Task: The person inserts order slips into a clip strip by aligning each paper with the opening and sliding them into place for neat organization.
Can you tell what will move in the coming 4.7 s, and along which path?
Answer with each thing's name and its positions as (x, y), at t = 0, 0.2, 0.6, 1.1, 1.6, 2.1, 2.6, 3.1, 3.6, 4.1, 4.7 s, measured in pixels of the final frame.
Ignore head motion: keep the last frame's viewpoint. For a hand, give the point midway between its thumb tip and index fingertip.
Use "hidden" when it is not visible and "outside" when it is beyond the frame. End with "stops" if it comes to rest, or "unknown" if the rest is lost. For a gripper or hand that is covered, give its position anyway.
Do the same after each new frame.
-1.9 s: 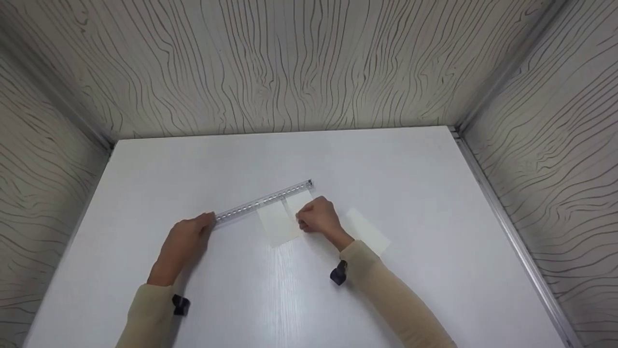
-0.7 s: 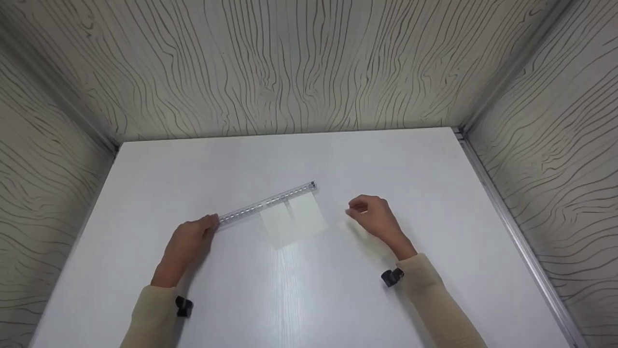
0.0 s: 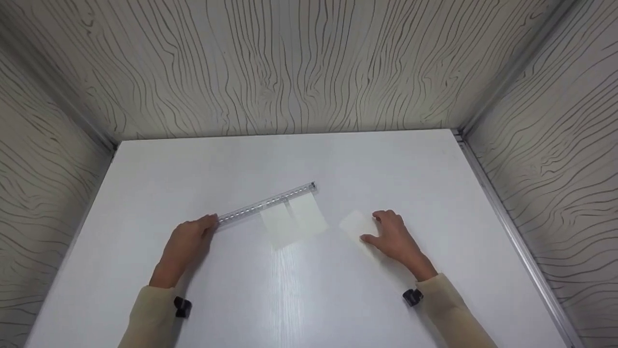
white paper order slip: (364, 236) (364, 236) (364, 236) (365, 235) (366, 234) (368, 237) (371, 236) (363, 231) (347, 227) (325, 228) (298, 236)
right hand: (376, 235) (377, 238) (377, 244) (378, 244) (378, 245) (379, 244) (385, 237) (377, 232) (364, 229) (341, 229) (314, 237)

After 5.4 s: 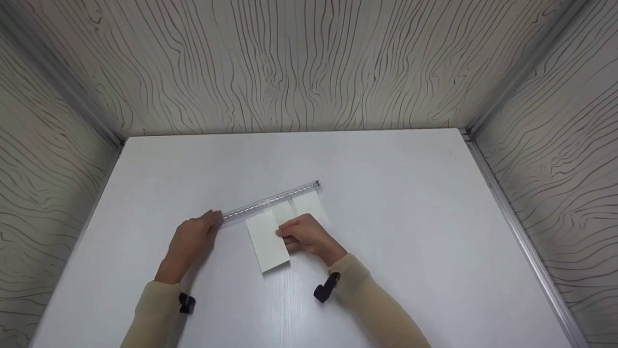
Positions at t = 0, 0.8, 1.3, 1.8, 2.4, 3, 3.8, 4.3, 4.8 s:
white paper order slip: (267, 242) (244, 244) (236, 243) (234, 241) (233, 236) (236, 234) (241, 232) stops
right hand: (284, 241) (261, 245) (253, 245) (255, 244) (254, 240) (258, 238) (263, 235) (260, 235) (265, 236)

